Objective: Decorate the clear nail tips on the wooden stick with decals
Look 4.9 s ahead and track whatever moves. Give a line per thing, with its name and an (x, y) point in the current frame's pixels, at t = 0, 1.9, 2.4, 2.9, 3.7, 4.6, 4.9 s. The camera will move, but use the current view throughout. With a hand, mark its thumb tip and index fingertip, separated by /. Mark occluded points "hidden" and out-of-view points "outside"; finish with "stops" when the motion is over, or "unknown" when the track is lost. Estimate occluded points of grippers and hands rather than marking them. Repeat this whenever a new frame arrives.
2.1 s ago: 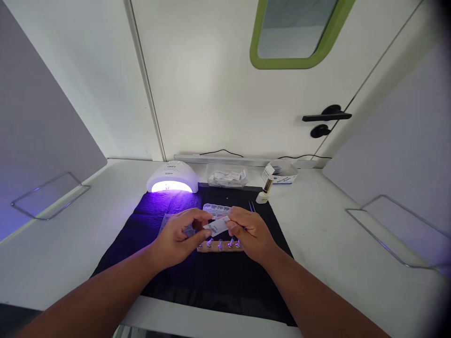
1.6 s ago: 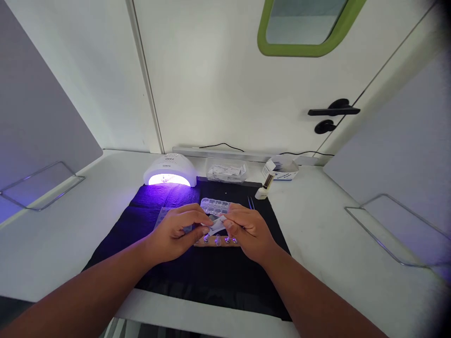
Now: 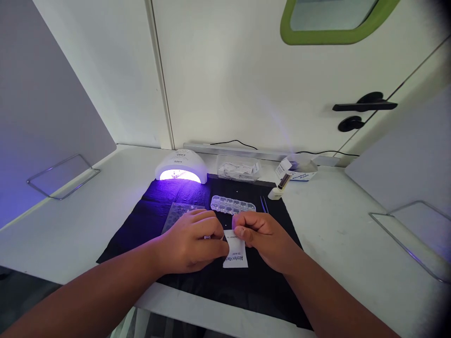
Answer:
alcohol pad packet: (235, 251) (242, 198) (258, 184) hidden hidden hidden hidden
small white wipe: hidden (209, 204) (206, 201) (202, 196) (211, 203) (249, 239) (248, 242)
left hand: (223, 242)/(225, 252) (207, 203)/(209, 190) (205, 199)/(207, 189) (199, 195)/(202, 187) (209, 201)/(210, 200) (254, 235)/(255, 241) (253, 234)/(256, 242)
right hand: (230, 228)/(242, 241) (246, 196)/(247, 190) (265, 190)/(264, 193) (242, 151)/(247, 143) (262, 274)/(255, 244) (240, 276)/(240, 238) (240, 276)/(241, 239)

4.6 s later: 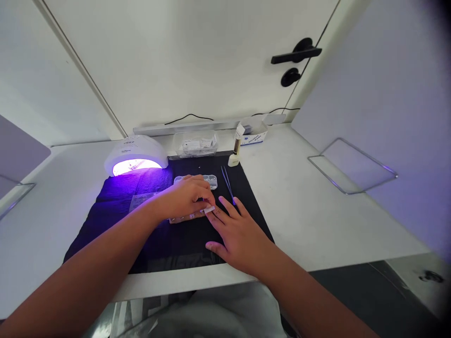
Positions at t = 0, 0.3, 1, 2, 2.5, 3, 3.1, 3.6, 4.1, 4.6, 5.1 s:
small white wipe: (209, 209) (208, 212) (202, 199) (202, 212) (202, 212) (202, 212) (202, 214) (194, 194) (191, 215) stops
left hand: (213, 204)/(215, 209) (211, 205)/(215, 210) (205, 194)/(205, 199) (204, 205)/(207, 209) (203, 205)/(207, 210) (203, 206)/(207, 211) (203, 206)/(206, 212) (195, 189)/(197, 194) (190, 209)/(194, 214) stops
right hand: (205, 243)/(204, 211) (205, 243)/(204, 211) (207, 242)/(205, 210) (192, 243)/(199, 213) (192, 241)/(200, 211) (193, 240)/(200, 212) (193, 240)/(201, 212) (194, 241)/(199, 212) (187, 253)/(192, 222) (182, 245)/(190, 216) (181, 245)/(189, 216)

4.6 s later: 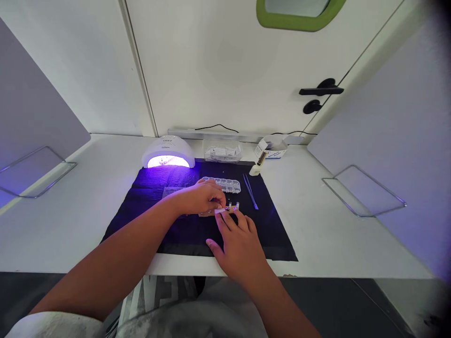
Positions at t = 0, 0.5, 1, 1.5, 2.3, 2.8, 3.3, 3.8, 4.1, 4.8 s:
small white wipe: (219, 210) (219, 212) (219, 210) (218, 209) (219, 210) (219, 209) (212, 202) (210, 203) (209, 208) (213, 208)
left hand: (219, 205)/(221, 210) (220, 208)/(222, 212) (220, 205)/(221, 209) (219, 204)/(220, 210) (222, 207)/(221, 212) (221, 202)/(221, 208) (214, 198)/(214, 201) (212, 199)/(213, 202) (210, 204)/(212, 209) (212, 204)/(215, 209)
right hand: (209, 235)/(216, 212) (208, 236)/(215, 212) (208, 237)/(215, 212) (208, 236)/(215, 211) (208, 237)/(215, 211) (208, 237)/(215, 211) (212, 245)/(217, 219) (198, 240)/(207, 213) (196, 234)/(206, 209) (195, 234)/(205, 209)

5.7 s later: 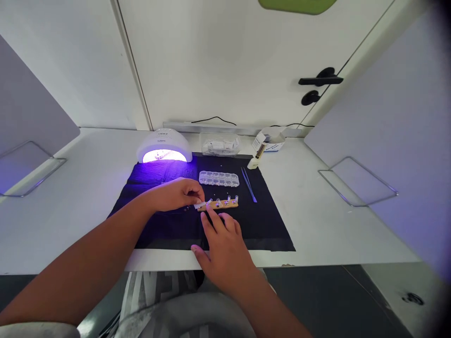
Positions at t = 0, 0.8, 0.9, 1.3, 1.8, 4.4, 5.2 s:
left hand: (202, 202)/(203, 205) (204, 200)/(202, 204) (203, 201)/(200, 205) (203, 202)/(200, 205) (203, 201)/(199, 205) (253, 127)/(252, 119) (174, 174)/(163, 182)
right hand: (196, 245)/(201, 216) (189, 236)/(198, 209) (189, 236)/(198, 209) (189, 236)/(198, 209) (189, 236)/(198, 209) (270, 225)/(271, 221) (276, 215)/(273, 216)

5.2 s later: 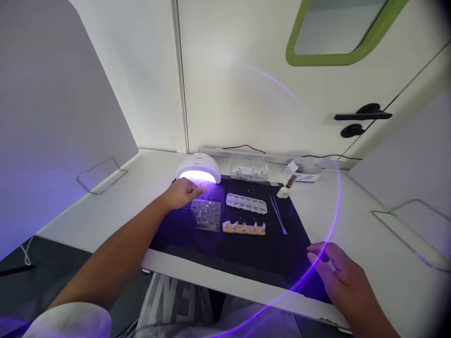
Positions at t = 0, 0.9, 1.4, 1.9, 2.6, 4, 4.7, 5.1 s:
blue tweezers: (278, 215) (278, 215) (278, 217) (297, 201) (296, 201) (266, 224) (268, 224) (271, 224)
clear nail decal sheet: (205, 215) (205, 215) (205, 215) (207, 211) (202, 203) (216, 228) (221, 225) (225, 218)
left hand: (206, 192)/(195, 197) (211, 218)/(212, 194) (202, 215)/(201, 192) (200, 214)/(205, 187) (203, 204)/(206, 191) (217, 234)/(231, 217) (231, 229)/(242, 208) (232, 222)/(237, 198)
right hand: (310, 251)/(306, 252) (289, 217)/(275, 216) (285, 213)/(279, 221) (296, 200)/(294, 204) (287, 200)/(291, 206) (256, 233)/(242, 237) (265, 230)/(252, 231) (266, 228)/(253, 228)

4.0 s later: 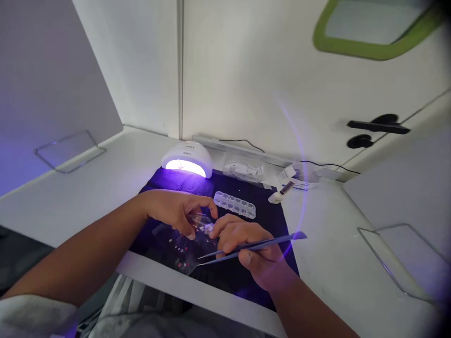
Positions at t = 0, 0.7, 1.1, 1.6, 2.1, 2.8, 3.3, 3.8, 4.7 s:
blue tweezers: (252, 247) (254, 245) (257, 244) (258, 245) (262, 236) (261, 235) (262, 236) (259, 235) (258, 234)
clear nail decal sheet: (189, 244) (200, 240) (206, 232) (207, 235) (221, 232) (217, 238) (220, 235) (224, 237) (224, 241)
left hand: (194, 242)/(214, 222) (211, 239)/(228, 215) (213, 230)/(224, 201) (215, 233)/(222, 216) (215, 231)/(224, 223) (216, 229)/(222, 230) (216, 232)/(224, 224) (215, 232)/(223, 232) (214, 237)/(222, 236)
right hand: (238, 257)/(221, 257) (250, 252)/(234, 251) (252, 248)/(236, 246) (248, 252)/(233, 245) (259, 239)/(245, 235) (258, 243)/(242, 237) (258, 239)/(243, 235) (256, 239)/(241, 233) (254, 243)/(240, 237)

